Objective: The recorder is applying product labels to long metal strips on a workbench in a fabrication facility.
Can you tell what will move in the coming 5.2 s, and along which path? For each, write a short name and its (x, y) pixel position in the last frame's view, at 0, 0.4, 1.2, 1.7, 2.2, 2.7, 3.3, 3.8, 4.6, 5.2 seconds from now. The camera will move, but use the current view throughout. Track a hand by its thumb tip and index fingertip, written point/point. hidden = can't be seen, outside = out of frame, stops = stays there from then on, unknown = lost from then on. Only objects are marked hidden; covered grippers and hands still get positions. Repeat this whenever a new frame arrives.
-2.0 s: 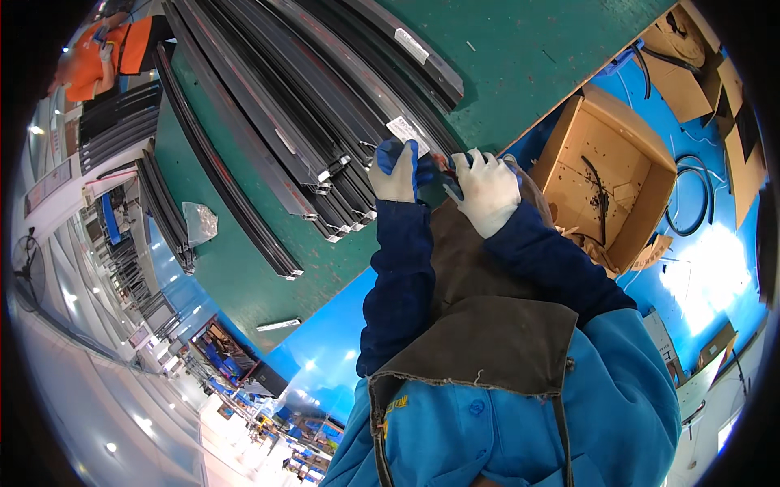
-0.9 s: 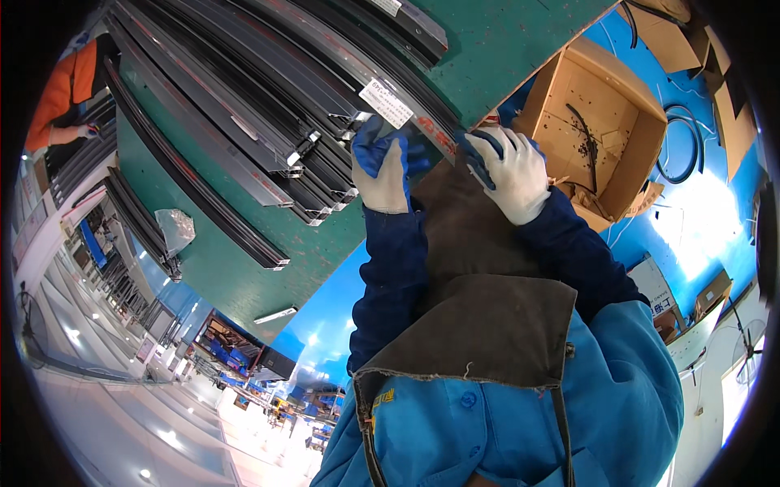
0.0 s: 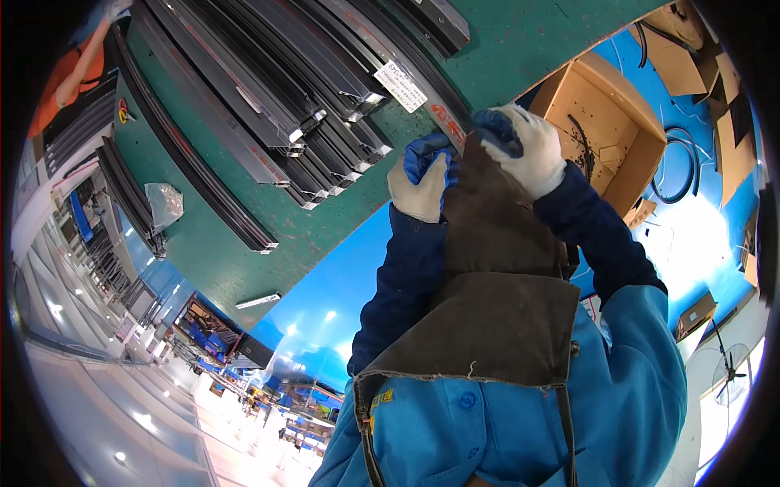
right hand: (487, 147)/(487, 118) (476, 161)/(478, 136) (471, 156)/(482, 135) (469, 155)/(482, 132) (470, 163)/(483, 139) (470, 162)/(484, 142) (471, 161)/(483, 139) (475, 161)/(476, 152) (474, 151)/(474, 145) (475, 164)/(480, 147)

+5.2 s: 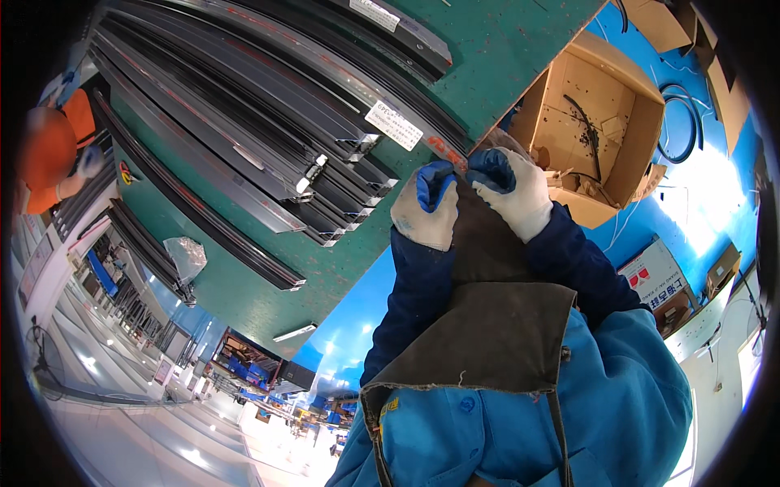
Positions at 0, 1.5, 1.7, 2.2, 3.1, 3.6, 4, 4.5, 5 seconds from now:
long dark metal trim strip: (334, 68) (327, 63) (328, 65) (315, 62) (246, 34) (284, 47) (305, 57) (314, 49) (324, 69)
left hand: (449, 188)/(444, 174) (450, 188)/(443, 173) (448, 190)/(443, 174) (445, 186)/(439, 173) (442, 149)/(447, 148) (445, 147)/(447, 141) (450, 162)/(456, 158) (393, 164)/(410, 159) (373, 128)/(384, 127)
right hand: (481, 183)/(483, 165) (475, 180)/(488, 152) (475, 186)/(486, 155) (468, 176)/(473, 147) (468, 164)/(474, 135) (490, 116)/(475, 115) (451, 122)/(444, 131) (449, 132)/(442, 125) (451, 154)/(445, 132)

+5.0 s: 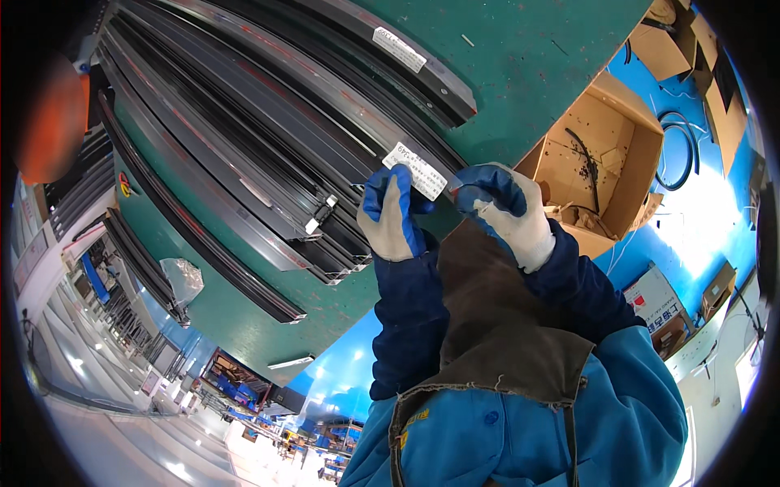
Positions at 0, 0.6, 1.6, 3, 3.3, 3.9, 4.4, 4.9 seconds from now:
long dark metal trim strip: (344, 107) (353, 90) (321, 101) (346, 99) (341, 101) (259, 71) (202, 72) (186, 93)
clear protective film with white label: (416, 170) (432, 162) (403, 171) (424, 173) (425, 171) (430, 162) (402, 171) (377, 171)
left hand: (391, 175)/(401, 173) (425, 183)/(420, 167) (470, 208)/(425, 193) (439, 211)/(414, 194) (446, 200)/(410, 186) (461, 187)/(432, 177) (451, 193)/(433, 172) (429, 188)/(436, 168)
right hand: (470, 207)/(465, 184) (475, 202)/(468, 182) (468, 190)/(451, 183) (483, 187)/(473, 186) (484, 179)/(475, 183) (464, 208)/(449, 198) (471, 245)/(457, 221) (450, 249)/(427, 213)

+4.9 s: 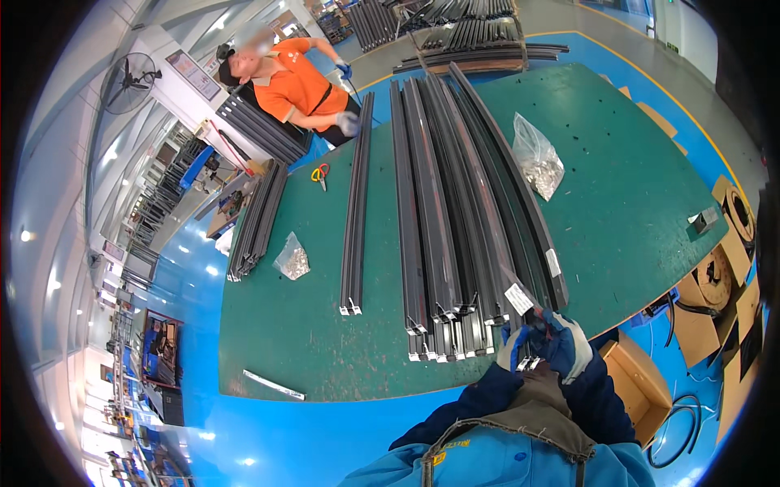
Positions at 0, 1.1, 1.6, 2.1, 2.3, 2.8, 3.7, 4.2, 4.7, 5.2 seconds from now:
long dark metal trim strip: (487, 201) (500, 199) (507, 198) (507, 199) (508, 201) (526, 216) (535, 235) (529, 236) (525, 230) (526, 226)
clear protective film with white label: (518, 298) (523, 294) (528, 290) (528, 289) (530, 290) (549, 290) (553, 302) (543, 307) (544, 306) (556, 270)
left hand: (522, 332)/(530, 326) (530, 332)/(535, 321) (529, 332)/(536, 319) (533, 333)/(532, 308) (535, 339)/(537, 316) (554, 322)/(536, 307) (561, 331)/(543, 304) (557, 331)/(542, 306) (554, 335)/(537, 310) unknown
right hand: (539, 331)/(536, 315) (561, 305)/(553, 310) (567, 304)/(556, 307) (563, 300)/(552, 305) (567, 300)/(556, 305) (583, 301)/(575, 304) (589, 313)/(583, 318) (587, 321)/(582, 318) (553, 285)/(551, 289) (561, 260)/(556, 269)

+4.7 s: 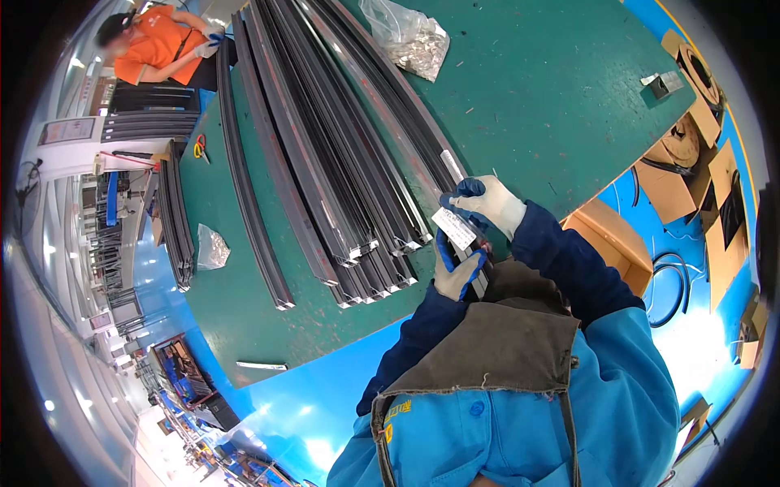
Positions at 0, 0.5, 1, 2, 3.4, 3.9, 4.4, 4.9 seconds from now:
long dark metal trim strip: (405, 136) (404, 132) (403, 128) (408, 138) (415, 139) (393, 116) (389, 109) (389, 109)
clear protective film with white label: (453, 228) (447, 194) (452, 222) (451, 221) (453, 218) stops
right hand: (456, 203)/(457, 206) (451, 181)/(448, 191) (457, 199)/(451, 205) (458, 209)/(459, 205) (486, 249)/(483, 249) (485, 250)/(482, 248) (486, 245)/(487, 248) (484, 244)/(484, 244)

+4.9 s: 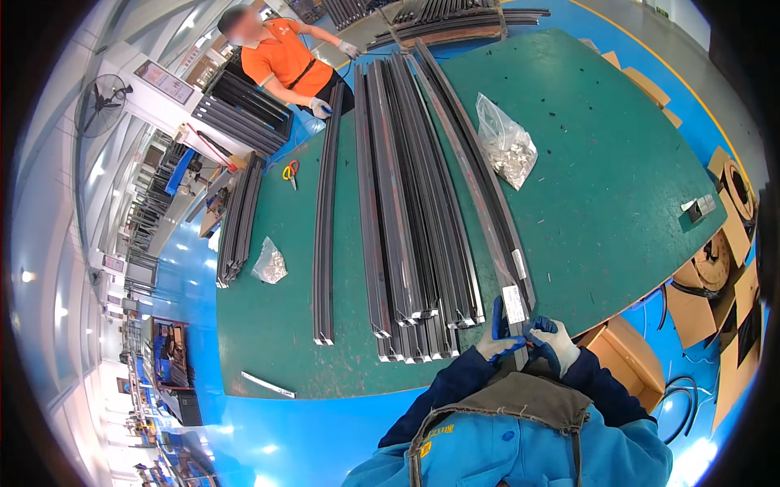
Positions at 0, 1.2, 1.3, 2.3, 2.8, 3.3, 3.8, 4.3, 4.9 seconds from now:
long dark metal trim strip: (484, 205) (473, 242) (474, 242) (494, 287) (498, 301) stops
clear protective film with white label: (513, 303) (496, 348) (497, 348) (503, 347) (502, 349) (502, 351) (500, 350) (493, 357) (493, 355)
left hand: (519, 343)/(501, 296) (505, 387)/(496, 348) (506, 387)/(496, 349) (494, 379)/(491, 352) (491, 352)/(488, 347) (489, 345)/(486, 338) (485, 341)/(486, 334) (488, 347)/(484, 344) (500, 352)/(489, 344)
right hand: (530, 331)/(529, 332) (504, 371)/(504, 370) (506, 372)/(506, 370) (517, 375)/(517, 369) (518, 376)/(521, 367) (516, 377)/(517, 369) (515, 376)/(511, 367) (511, 385)/(516, 376) (508, 381)/(515, 373)

